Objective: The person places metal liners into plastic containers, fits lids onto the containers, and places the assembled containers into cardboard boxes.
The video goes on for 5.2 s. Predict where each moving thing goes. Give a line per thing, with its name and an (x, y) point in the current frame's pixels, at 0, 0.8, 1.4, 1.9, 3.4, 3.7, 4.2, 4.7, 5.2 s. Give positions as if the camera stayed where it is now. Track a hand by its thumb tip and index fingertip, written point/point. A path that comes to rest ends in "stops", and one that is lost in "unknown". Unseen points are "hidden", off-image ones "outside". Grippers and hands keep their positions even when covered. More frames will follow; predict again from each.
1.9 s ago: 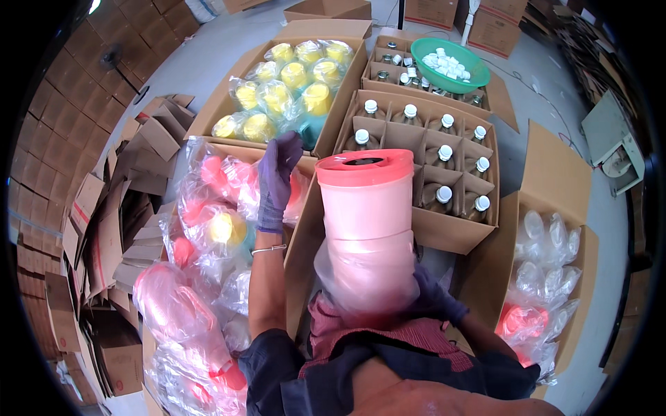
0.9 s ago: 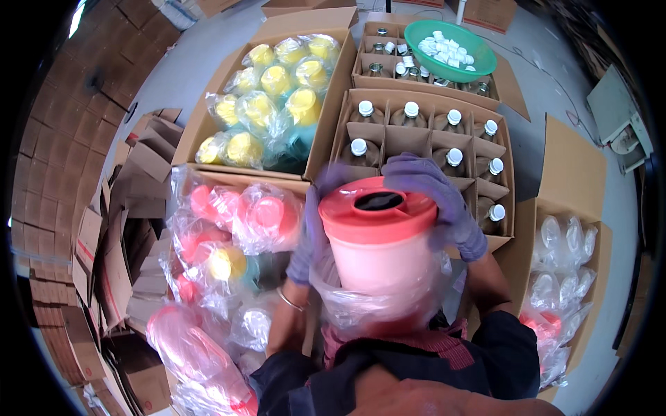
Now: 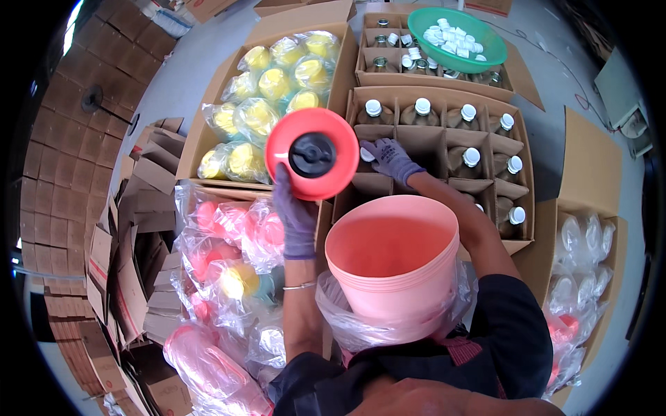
pink plastic flask body: (392, 268) (392, 268) (406, 292) (403, 344) (399, 391) outside (416, 403) outside (343, 320)
red round lid with black centre: (312, 154) (286, 177) (308, 219) (315, 196) (408, 264) (426, 322) (440, 286) (377, 311) (430, 200)
shiny metal liner: (367, 156) (345, 152) (400, 202) hidden hidden hidden hidden hidden hidden
clear plastic bag: (390, 324) (390, 324) (402, 321) (400, 373) (400, 373) (400, 373) (399, 410) (361, 384) (344, 316)
left hand: (281, 168)/(294, 152) (310, 182)/(335, 162) (341, 223)/(370, 213) (310, 238)/(299, 210) (396, 305)/(389, 260) (291, 233)/(351, 205) (373, 329)/(365, 312) (250, 212)/(276, 193) (315, 306)/(309, 288)
right hand: (369, 158)/(363, 142) (354, 175)/(341, 142) (437, 189)/(426, 136) (433, 175)/(401, 167) (432, 295)/(431, 252) (456, 363)/(448, 328) (474, 311)/(471, 289) (423, 364)/(426, 286) (421, 167)/(424, 172)

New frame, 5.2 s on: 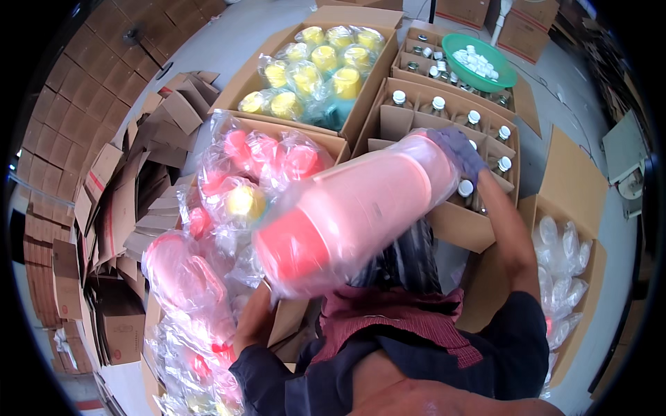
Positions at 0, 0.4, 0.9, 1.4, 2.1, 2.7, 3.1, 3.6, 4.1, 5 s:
pink plastic flask body: (354, 216) (274, 89) (334, 78) (318, 100) (312, 112) (321, 116) (319, 114) stops
teal plastic flask body: (342, 96) (342, 96) (342, 96) (342, 96) (351, 83) (354, 48) (342, 82) (400, 209) (411, 201) (404, 196)
clear plastic bag: (354, 216) (274, 86) (332, 74) (318, 97) (310, 108) (318, 116) (314, 114) (309, 110) stops
clear plastic bag: (342, 96) hidden hidden hidden (350, 96) (345, 59) (337, 94) (396, 216) (405, 222) (398, 221)
left hand: (317, 230)/(318, 210) (257, 120)/(251, 115) (301, 82)/(297, 83) (302, 124)/(305, 113) (336, 112)/(333, 112) (335, 73)/(329, 75) (329, 151)/(337, 133) (325, 139)/(338, 136) (372, 121)/(401, 134) (372, 138)/(371, 130)
right hand: (432, 133)/(434, 141) (350, 48)/(353, 50) (358, 92)/(360, 84) (327, 96)/(330, 65) (324, 134)/(322, 124) (326, 131)/(323, 120) (417, 94)/(399, 88) (434, 206)/(439, 171) (426, 152)/(426, 128) (455, 122)/(434, 133)

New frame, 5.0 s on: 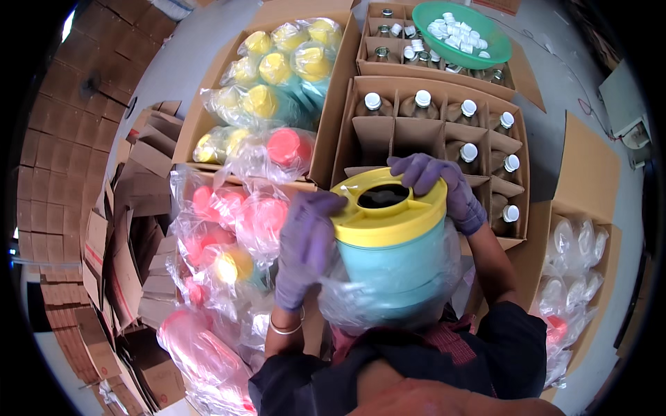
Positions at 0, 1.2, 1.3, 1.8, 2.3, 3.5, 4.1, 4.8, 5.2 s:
teal plastic flask body: (390, 265) (398, 248) (398, 248) (394, 252) (390, 261) (414, 308) (404, 362) (398, 298) (380, 296)
yellow round lid with black centre: (387, 202) (369, 121) (345, 112) (271, 159) (297, 181) (436, 308) (426, 388) (419, 233) (391, 249)
shiny metal liner: (420, 105) (416, 96) (413, 87) (385, 121) (388, 209) hidden hidden hidden hidden
clear plastic bag: (387, 296) (391, 296) (391, 296) (393, 292) (388, 289) (390, 330) (383, 361) (384, 333) (364, 319)
left hand: (333, 219)/(329, 208) (346, 133)/(370, 124) (351, 126)/(379, 116) (275, 172)/(304, 141) (284, 210)/(306, 185) (382, 259)/(395, 241) (374, 298)/(384, 282) (345, 302)/(344, 288) (313, 243)/(321, 222)
right hand: (446, 175)/(418, 190) (417, 100)/(415, 78) (417, 94)/(414, 66) (425, 133)/(431, 51) (405, 200)/(393, 192) (458, 345)/(442, 301) (424, 390)/(424, 371) (475, 226)/(442, 217) (430, 298)/(435, 236)

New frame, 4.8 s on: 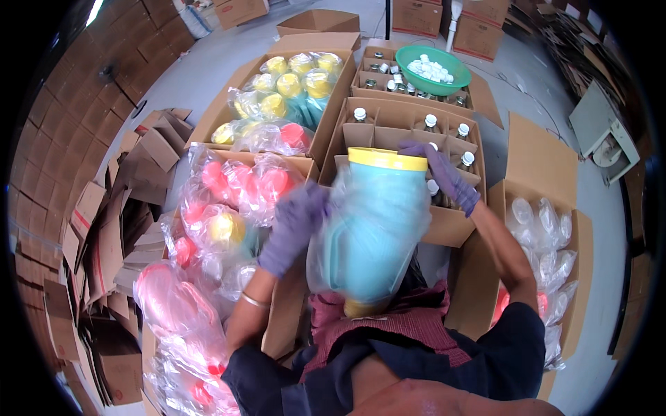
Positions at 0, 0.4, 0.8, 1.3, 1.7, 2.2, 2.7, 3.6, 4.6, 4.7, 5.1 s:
teal plastic flask body: (375, 229) (359, 225) (322, 241) (217, 251) (270, 241) (267, 247) (264, 242) stops
yellow round lid with black centre: (387, 159) (368, 158) (373, 156) hidden hidden hidden hidden hidden hidden hidden hidden
pink plastic flask body: (272, 187) (272, 187) (272, 187) (272, 187) (272, 187) (272, 187) (272, 187) (277, 196) (370, 212) (367, 204) (366, 180)
clear plastic bag: (364, 237) (348, 222) (321, 242) (218, 253) (264, 245) (264, 252) (262, 245) stops
clear plastic bag: (270, 189) (270, 189) (270, 189) (270, 189) (270, 189) (270, 189) (270, 189) (277, 198) (380, 257) (376, 245) (375, 218)
left hand: (333, 208)/(334, 193) (315, 164)/(322, 153) (300, 276)/(299, 256) (222, 291)/(216, 282) (253, 266)/(250, 261) (260, 205)/(258, 205) (297, 223)/(291, 224) (272, 218)/(268, 211) (294, 163)/(306, 162) (306, 142)/(324, 140) (323, 141)/(343, 142)
right hand: (422, 145)/(403, 154) (398, 198)/(397, 153) (357, 151)/(352, 146) (271, 211)/(271, 209) (273, 237)/(267, 220) (285, 275)/(275, 260) (315, 241)/(310, 227) (326, 225)/(324, 217) (403, 138)/(387, 141) (393, 134)/(383, 130) (385, 150)/(378, 135)

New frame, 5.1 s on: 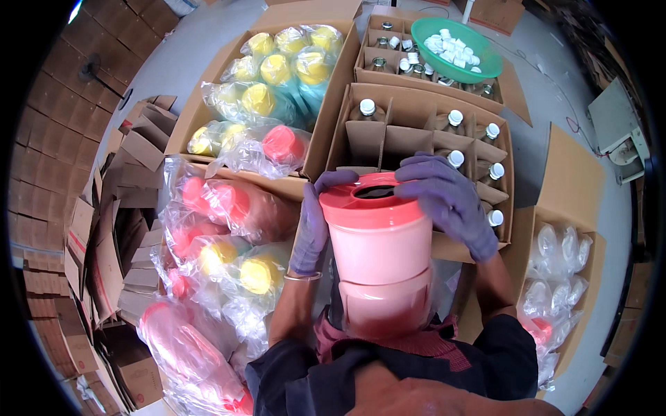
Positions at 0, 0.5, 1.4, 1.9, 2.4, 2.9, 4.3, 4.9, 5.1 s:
pink plastic flask body: (382, 265) (380, 248) (378, 228) (378, 228) (385, 261) (396, 275) (395, 289) (415, 304) (398, 319)
red round lid with black centre: (375, 197) (381, 188) (337, 112) (306, 133) (274, 156) (304, 183) (397, 216) (440, 248) (417, 305)
shiny metal liner: (367, 111) (367, 111) (363, 107) (361, 104) (380, 121) hidden hidden hidden hidden
clear plastic bag: (390, 317) hidden hidden hidden (404, 309) (404, 309) (407, 322) (344, 323) (338, 311)
left hand: (321, 185)/(349, 176) (350, 232)/(354, 186) (318, 122)/(313, 118) (316, 141)/(331, 132) (366, 170)/(359, 137) (295, 202)/(312, 180) (328, 192)/(358, 200) (367, 292)/(370, 268) (356, 287)/(363, 261)
right hand: (412, 218)/(403, 191) (395, 236)/(407, 201) (368, 110)/(361, 101) (363, 113)/(362, 94) (422, 134)/(434, 63) (398, 199)/(387, 187) (433, 188)/(412, 201) (456, 255)/(440, 222) (436, 309)/(416, 277)

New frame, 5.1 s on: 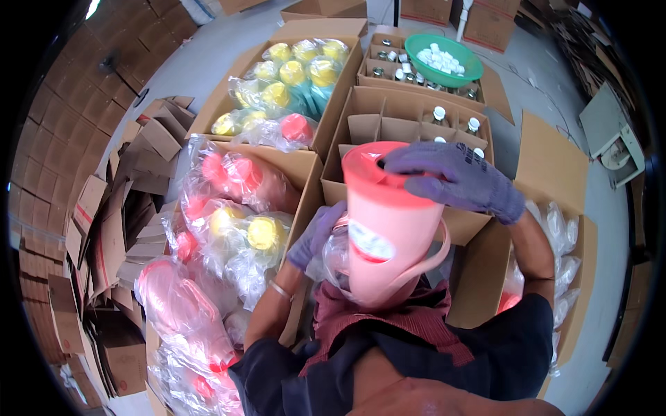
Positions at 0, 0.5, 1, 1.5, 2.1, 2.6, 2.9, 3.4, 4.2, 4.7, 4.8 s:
pink plastic flask body: (388, 241) (402, 252) (410, 247) (393, 236) (390, 248) (394, 241) (394, 241) (394, 241) (377, 230) (370, 225) (364, 217)
red round lid with black centre: (393, 172) (420, 200) (437, 185) (403, 161) (390, 169) (404, 168) (404, 168) (404, 168) hidden hidden hidden
clear plastic bag: (335, 262) (349, 255) (343, 265) (353, 268) (332, 258) (350, 247) (342, 231) (357, 233) (375, 215) (363, 230) (357, 220)
left hand: (352, 227)/(358, 207) (375, 223)/(386, 202) (367, 215)/(376, 202) (348, 291)/(352, 281) (322, 155)/(318, 112) (336, 182)/(344, 179) (331, 158)/(336, 147) (318, 134)/(323, 120) (366, 126)/(361, 85) (325, 241)/(332, 221) (319, 234)/(323, 216)
right hand: (412, 191)/(394, 171) (433, 208)/(418, 202) (438, 184)/(437, 176) (451, 133)/(424, 149) (433, 160)/(414, 158) (445, 223)/(430, 218) (446, 231)/(433, 214) (458, 180)/(453, 176) (379, 147)/(380, 121) (373, 116)/(375, 113) (372, 120)/(372, 115)

